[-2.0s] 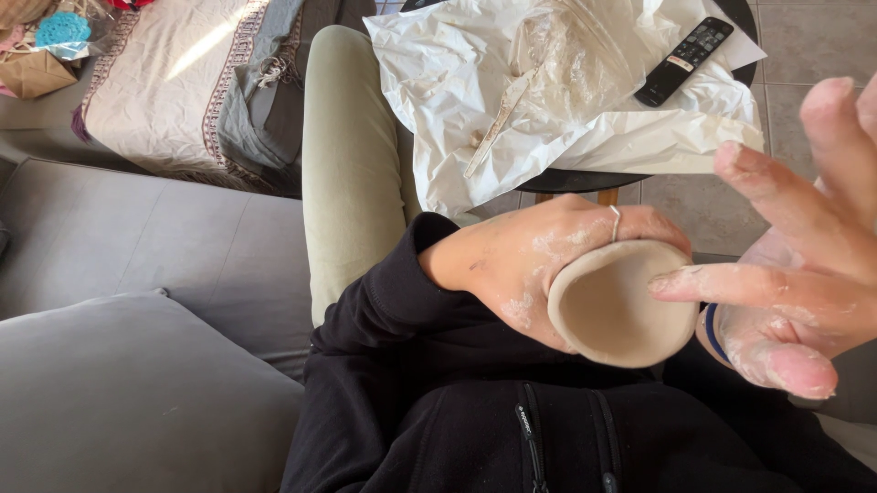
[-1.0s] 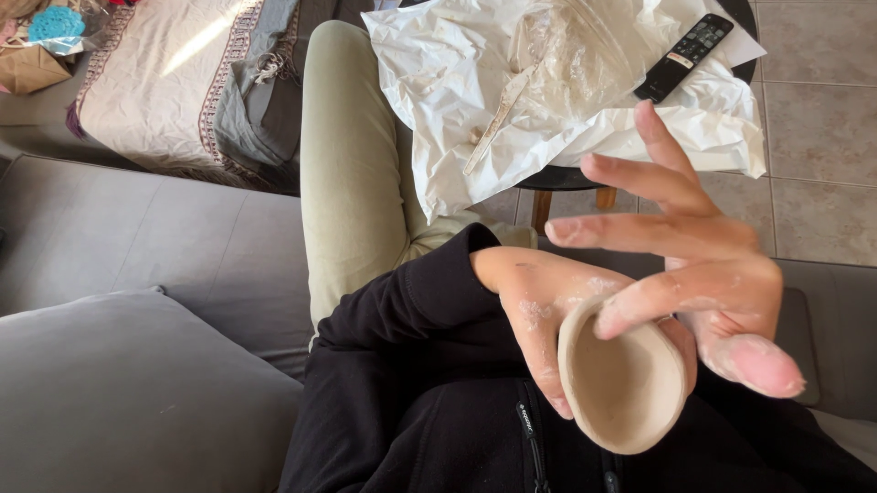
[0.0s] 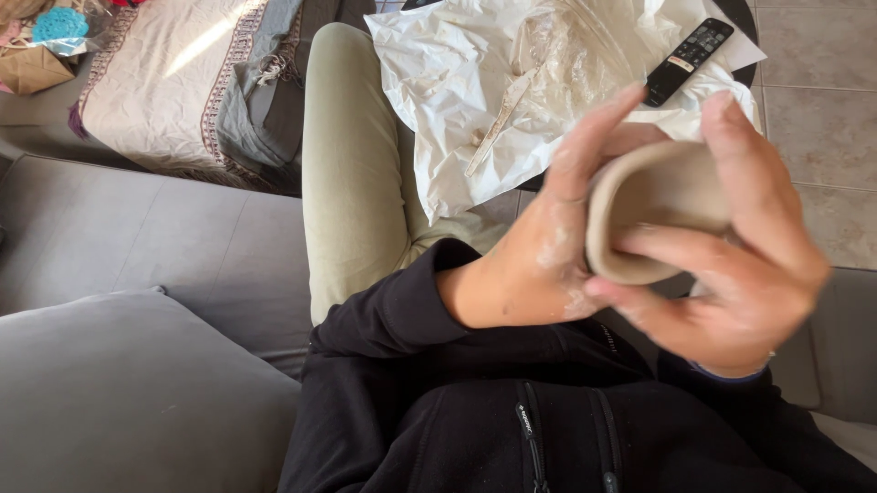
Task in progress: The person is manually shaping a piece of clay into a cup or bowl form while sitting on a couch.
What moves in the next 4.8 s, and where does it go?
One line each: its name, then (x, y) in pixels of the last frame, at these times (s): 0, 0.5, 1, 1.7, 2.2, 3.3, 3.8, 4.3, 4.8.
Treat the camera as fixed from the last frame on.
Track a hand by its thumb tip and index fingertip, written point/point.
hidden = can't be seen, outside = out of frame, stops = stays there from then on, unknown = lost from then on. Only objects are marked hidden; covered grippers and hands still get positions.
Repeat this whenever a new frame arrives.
beige clay cup: (658, 210) (650, 235) (648, 224) (643, 170) (629, 190) (642, 252) (603, 120) (607, 128) (612, 123)
left hand: (665, 283)/(614, 113) (651, 313)/(668, 188) (673, 295)/(663, 175) (665, 222)/(624, 107) (664, 238)/(606, 129) (677, 302)/(660, 194) (594, 156)/(614, 41) (631, 182)/(635, 75) (598, 131)/(616, 59)
right hand: (593, 282)/(639, 225) (623, 321)/(643, 260) (831, 353)/(700, 220) (584, 237)/(658, 214) (619, 254)/(637, 210) (840, 310)/(779, 130) (645, 127)/(614, 96) (604, 116)/(599, 99) (631, 119)/(628, 96)

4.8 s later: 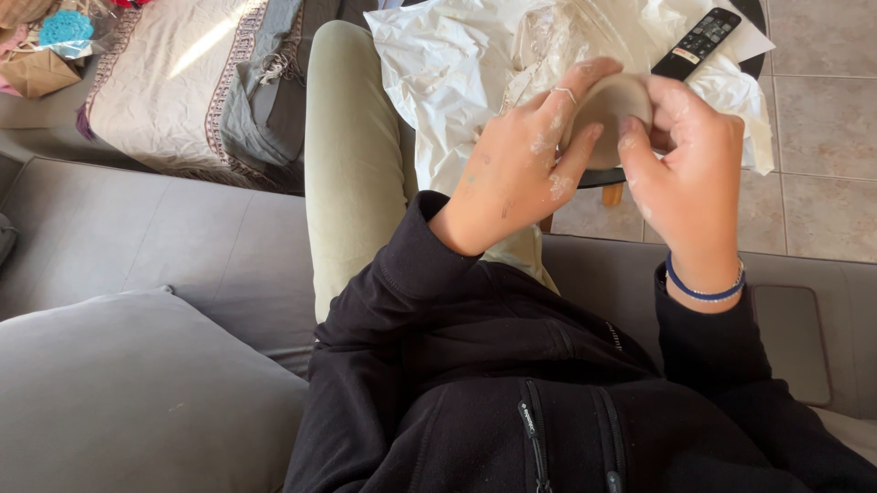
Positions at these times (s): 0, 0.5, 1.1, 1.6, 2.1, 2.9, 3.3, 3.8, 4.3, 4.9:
beige clay cup: (607, 120) (587, 147) (599, 138) (604, 142) (612, 105) (587, 123) (592, 135) (588, 113) (606, 149) (606, 179)
left hand: (593, 129)/(610, 57) (565, 132)/(573, 105) (574, 153)/(601, 84) (586, 144)/(606, 66) (578, 123)/(593, 52) (562, 125)/(583, 78) (577, 127)/(583, 81) (581, 95)/(587, 49) (575, 144)/(591, 101) (601, 195)/(588, 169)
right hand: (627, 116)/(623, 93) (597, 142)/(599, 80) (603, 133)/(616, 87) (632, 145)/(635, 69) (616, 100)/(640, 62) (605, 119)/(611, 80) (610, 117)/(598, 80) (596, 111)/(613, 73) (626, 151)/(605, 104) (618, 185)/(600, 135)

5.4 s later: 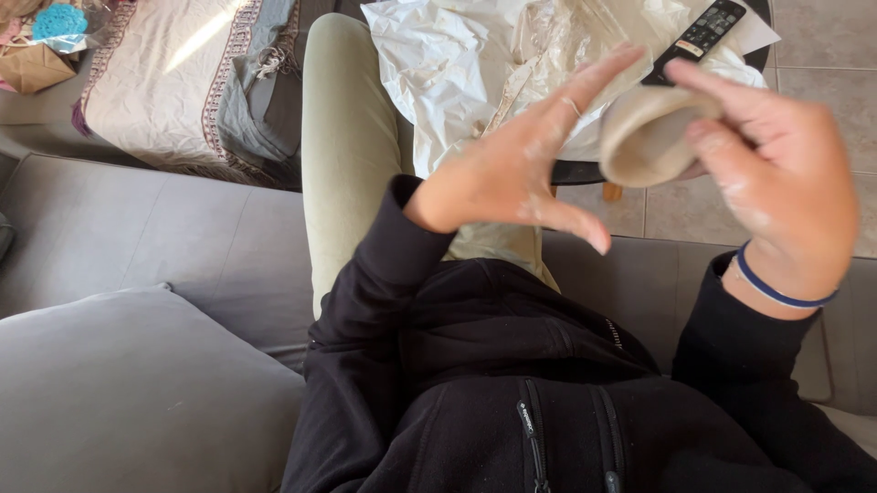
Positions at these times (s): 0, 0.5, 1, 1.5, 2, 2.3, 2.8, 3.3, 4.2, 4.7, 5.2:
beige clay cup: (655, 136) (628, 182) (630, 217) (619, 214) (596, 180) (609, 165) (620, 196) (625, 268) (630, 266) (609, 246) (624, 236)
left hand: (598, 254)/(623, 49) (644, 195)/(632, 104) (649, 232)/(644, 166) (644, 236)/(608, 141) (622, 172)/(577, 106) (638, 199)/(605, 99) (647, 250)/(633, 133) (608, 330)/(659, 239) (633, 330)/(666, 220) (632, 305)/(640, 178) (655, 250)/(635, 160)
right hand: (689, 126)/(677, 68) (622, 221)/(663, 93) (578, 290)/(610, 202) (575, 260)/(618, 244) (582, 277)/(577, 238) (621, 254)/(638, 178) (815, 336)/(696, 236) (647, 314)/(667, 272) (824, 369)/(708, 232) (812, 419)/(666, 281) (743, 332)/(652, 176)

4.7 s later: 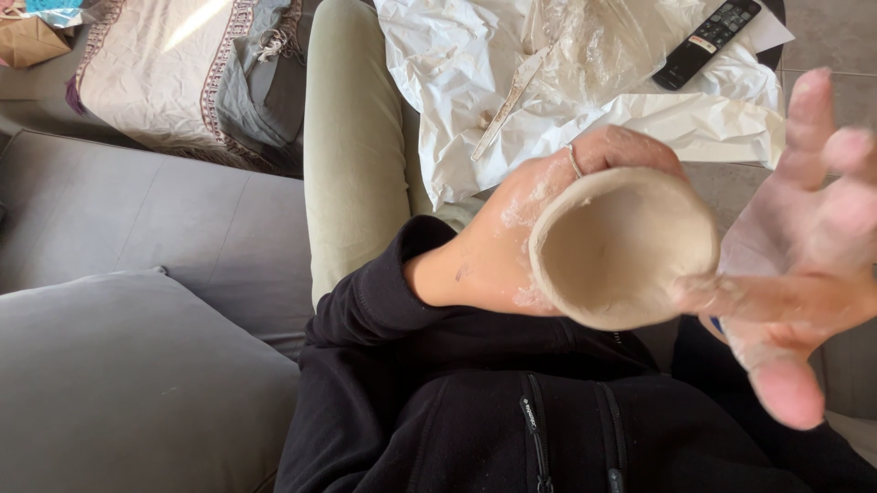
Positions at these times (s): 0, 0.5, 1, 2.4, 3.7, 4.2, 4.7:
beige clay cup: (623, 248) (640, 238) (646, 220) (626, 190) (638, 253) (633, 297) (634, 336)
left hand: (645, 308)/(658, 180) (670, 254)/(657, 161) (667, 262)/(665, 149) (644, 197)/(624, 121) (646, 309)/(672, 196) (613, 358)/(683, 268) (594, 396)/(688, 319)
right hand: (823, 429)/(677, 285) (756, 339)/(668, 179) (844, 390)/(680, 263) (683, 334)/(607, 203) (817, 291)/(699, 248) (797, 272)/(728, 275) unknown

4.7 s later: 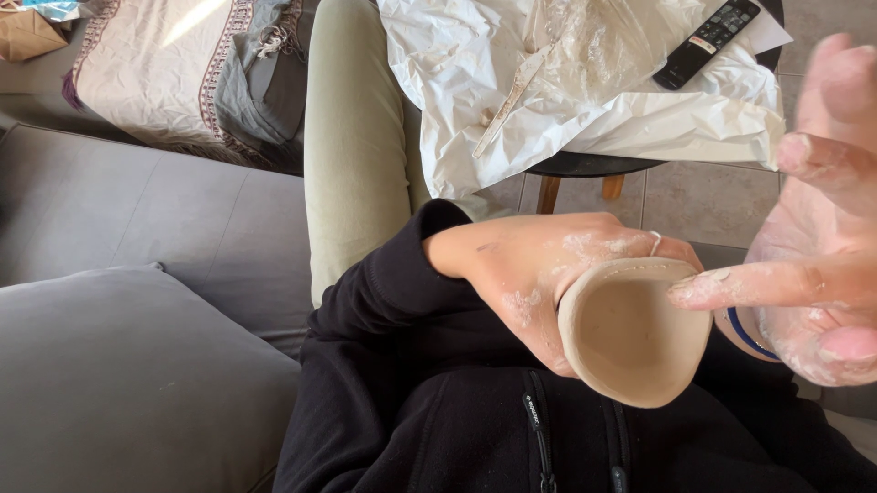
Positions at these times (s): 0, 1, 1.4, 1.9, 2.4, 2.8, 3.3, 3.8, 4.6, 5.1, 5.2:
beige clay cup: (634, 331) (661, 253) (652, 218) (636, 237) (641, 242) (632, 268) (625, 324) (635, 355) (682, 325) (667, 233) (661, 215)
left hand: (594, 393)/(688, 314) (677, 280)/(688, 187) (643, 199)/(654, 128) (671, 223)/(634, 122) (665, 263)/(667, 161) (607, 329)/(673, 224) (572, 384)/(668, 335) (566, 397)/(670, 371) (634, 372)/(727, 279) (666, 255)/(692, 169) (662, 225)/(676, 143)

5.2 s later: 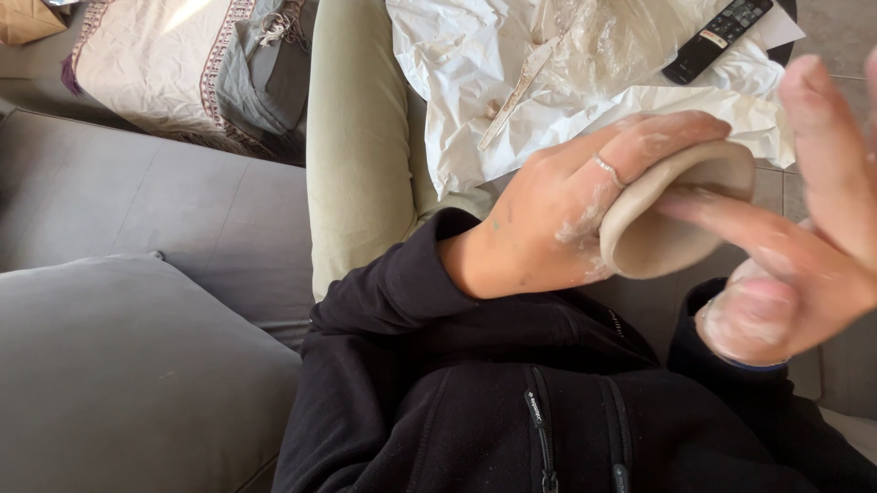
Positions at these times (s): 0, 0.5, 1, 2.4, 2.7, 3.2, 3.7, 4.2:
beige clay cup: (674, 210) (650, 169) (646, 170) (663, 231) (672, 245) (674, 285) (666, 342) (665, 308)
left hand: (674, 220)/(693, 135) (636, 164)/(657, 87) (634, 161)/(658, 87) (678, 250)/(700, 158) (675, 262)/(709, 190) (655, 345)/(717, 231) (620, 399)/(722, 343) (651, 364)/(721, 270)
right hand: (747, 268)/(688, 173) (665, 307)/(626, 199) (682, 309)/(619, 211) (750, 279)/(709, 200) (760, 279)/(722, 197) (770, 286)/(710, 216) outside/(667, 292) outside/(668, 337)

